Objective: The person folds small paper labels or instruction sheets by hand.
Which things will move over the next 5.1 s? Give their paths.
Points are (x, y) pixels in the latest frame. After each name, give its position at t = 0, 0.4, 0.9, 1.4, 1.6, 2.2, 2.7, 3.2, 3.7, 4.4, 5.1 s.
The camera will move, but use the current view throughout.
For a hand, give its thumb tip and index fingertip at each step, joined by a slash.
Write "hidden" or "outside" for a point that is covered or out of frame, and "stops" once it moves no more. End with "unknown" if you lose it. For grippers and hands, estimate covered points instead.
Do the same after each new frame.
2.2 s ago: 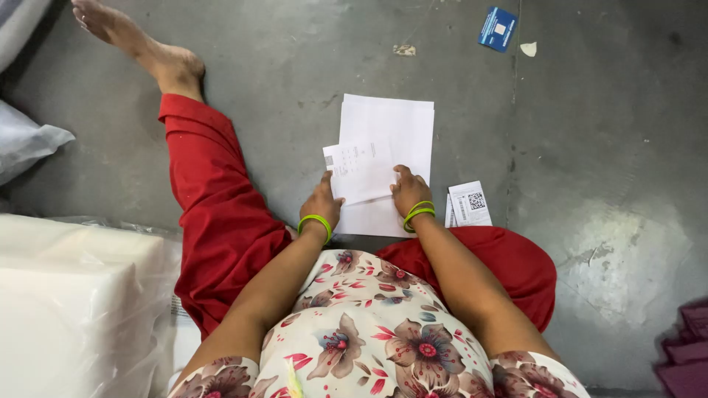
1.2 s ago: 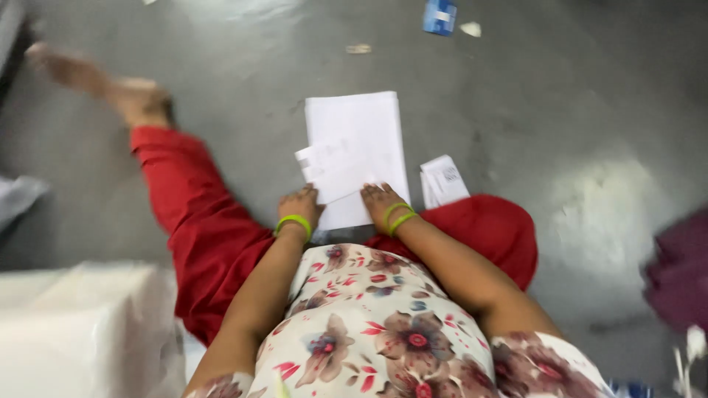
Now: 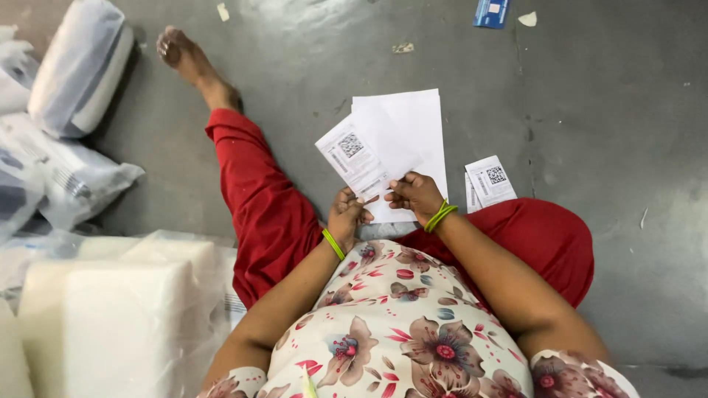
white paper sheet with QR label: (354, 158) (369, 188) (375, 184) (373, 184) (374, 184) (373, 183) (373, 184) (376, 183) (368, 188) (384, 172) (389, 197)
left hand: (360, 197)/(360, 188) (343, 199)/(312, 176) (343, 212)/(354, 202) (352, 200)/(338, 179) (352, 202)/(334, 175) (353, 209)/(353, 187) (359, 213)/(368, 201) (368, 220)/(366, 210) (358, 225)/(358, 211) (363, 189)/(360, 189) (370, 207)/(375, 194)
right hand: (392, 182)/(390, 183) (403, 185)/(396, 173) (412, 195)/(404, 187) (401, 177)/(409, 177) (400, 179)/(408, 178) (399, 182)/(407, 179) (399, 186)/(407, 181) (382, 213)/(372, 205) (404, 219)/(395, 190) (415, 194)/(404, 169) (403, 192)/(396, 190)

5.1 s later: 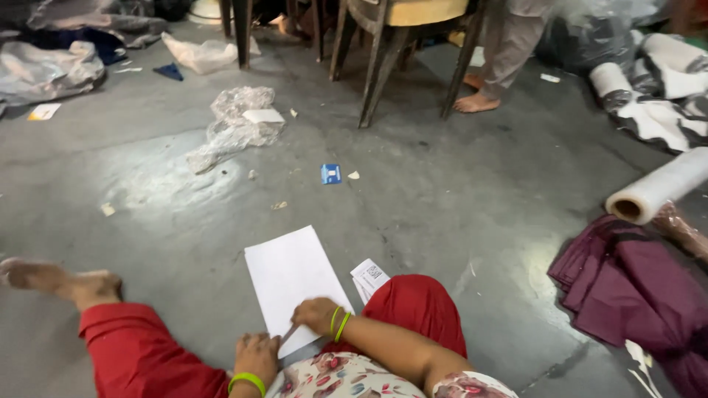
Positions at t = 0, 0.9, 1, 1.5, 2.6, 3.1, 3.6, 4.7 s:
white paper sheet with QR label: (290, 334) (369, 288) stops
white paper sheet with QR label: (293, 282) (293, 282) (293, 282) (293, 282) (293, 282) (293, 282) (293, 282) (274, 314)
left hand: (276, 350)/(278, 337) (270, 369)/(268, 368) (269, 368)/(267, 366) (284, 376)/(279, 353) (272, 371)/(264, 356) (271, 373)/(264, 354) (271, 370)/(263, 355) (255, 353)/(253, 347)
right hand: (300, 322)/(294, 323) (394, 270)/(392, 267) (390, 269)/(389, 266) (336, 316)/(341, 307) (330, 315)/(327, 305) (333, 314)/(327, 313) (333, 310)/(327, 310) (311, 299)/(313, 293)

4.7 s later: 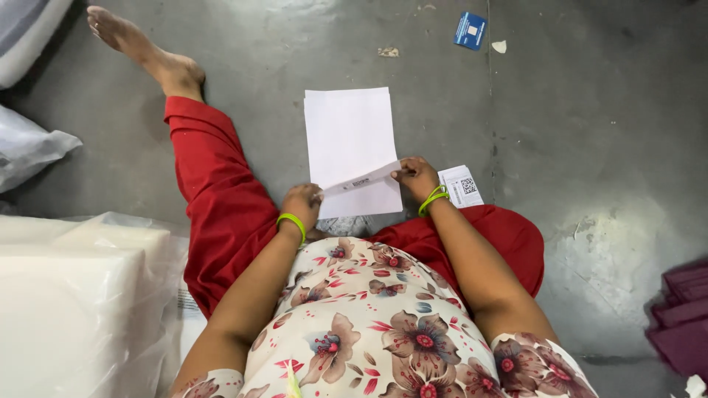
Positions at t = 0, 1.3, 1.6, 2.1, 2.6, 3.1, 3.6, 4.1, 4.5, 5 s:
white paper sheet with QR label: (356, 179) (350, 172) (351, 173) (349, 176) (346, 181) (350, 169) (337, 168) (348, 168) (359, 167) (349, 162)
left hand: (319, 199)/(319, 192) (313, 184)/(294, 163) (313, 182)/(294, 161) (307, 190)/(313, 180) (313, 202)/(317, 184) (315, 189)/(316, 188) (306, 195)/(306, 192) (316, 198)/(320, 180) (326, 210)/(328, 191) (325, 188)/(324, 182)
right hand: (393, 175)/(397, 169) (396, 183)/(407, 172) (397, 184)/(410, 174) (397, 181)/(400, 180) (346, 217)/(326, 207) (361, 221)/(354, 204) (387, 208)/(389, 202) (391, 190)/(395, 184) (375, 165)/(376, 158) (361, 191)/(355, 168)

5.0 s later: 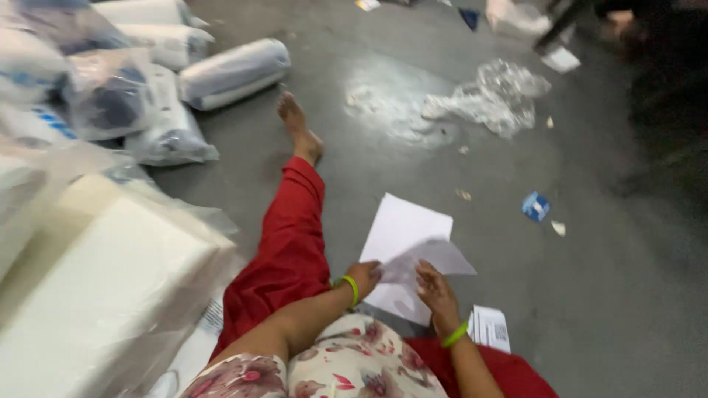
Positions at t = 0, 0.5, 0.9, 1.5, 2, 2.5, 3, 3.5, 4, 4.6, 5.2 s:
white paper sheet with QR label: (420, 261) (402, 255) (409, 260) (416, 262) (415, 259) (413, 261) (410, 259) (406, 254) (422, 243) (411, 269) (413, 272)
left hand: (381, 274)/(382, 268) (384, 276)/(381, 250) (378, 279)/(385, 276) (384, 273)/(384, 248) (379, 275)/(386, 266) (380, 271)/(376, 263) (382, 278)/(385, 270) (384, 270)/(384, 271) (403, 276)/(404, 275) (384, 276)/(393, 273) (385, 265)/(384, 260)
right hand: (418, 289)/(420, 269) (409, 295)/(404, 274) (432, 293)/(432, 285) (434, 288)/(448, 275) (391, 306)/(388, 283) (416, 320)/(430, 295) (425, 312)/(432, 295) (409, 307)/(408, 303) (434, 274)/(433, 278) (439, 290)/(433, 282) (434, 290)/(438, 295)

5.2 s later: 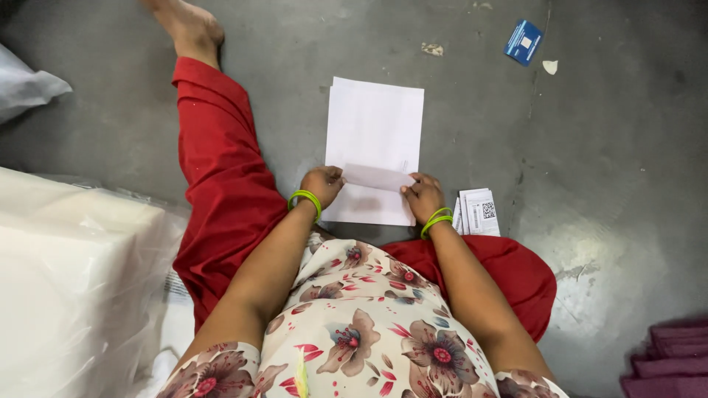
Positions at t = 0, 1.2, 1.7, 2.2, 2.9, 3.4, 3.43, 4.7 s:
white paper sheet with QR label: (376, 178) (371, 175) (374, 174) (374, 173) (366, 182) (399, 159) (411, 160) (471, 208)
left hand: (344, 181)/(342, 176) (340, 178)/(354, 167) (344, 182)/(351, 166) (345, 189)/(347, 174) (340, 195)/(345, 186) (336, 188)/(322, 153) (336, 187)/(321, 153) (341, 209)/(347, 193)
right hand: (403, 189)/(407, 193) (384, 192)/(380, 181) (371, 213)/(365, 192) (404, 215)/(402, 196) (391, 197)/(383, 181) (430, 168)/(427, 165) (440, 168)/(437, 166) (418, 210)/(409, 203)

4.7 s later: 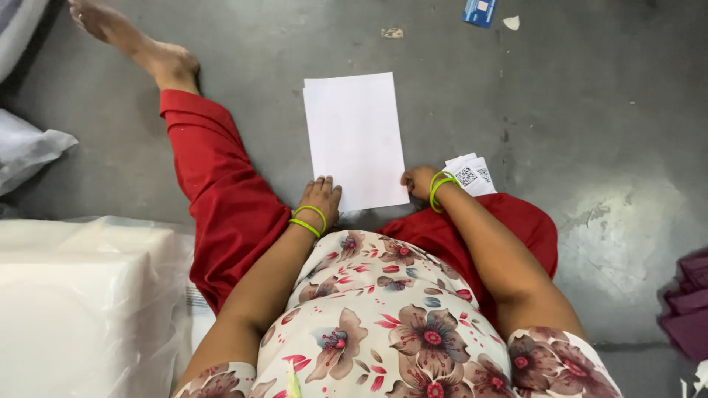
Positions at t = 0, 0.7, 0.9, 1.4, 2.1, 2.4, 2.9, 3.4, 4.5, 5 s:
white paper sheet with QR label: (354, 142) (354, 142) (354, 142) (358, 142) (366, 160) (365, 157) (363, 158) stops
left hand: (333, 203)/(337, 187) (335, 201)/(337, 187) (335, 201)/(338, 187) (342, 212)/(340, 187) (368, 211)/(369, 203) (366, 212)/(366, 206) (364, 211)/(365, 207) (364, 210)/(365, 206) (325, 184)/(319, 171) (326, 179)/(309, 160)
right hand: (415, 190)/(406, 185) (417, 186)/(407, 183) (416, 186)/(406, 184) (398, 182)/(397, 177) (393, 192)/(391, 188) (391, 194)/(388, 190) (390, 197)/(387, 191) (390, 197)/(388, 192) (405, 171)/(402, 167) (406, 174)/(417, 161)

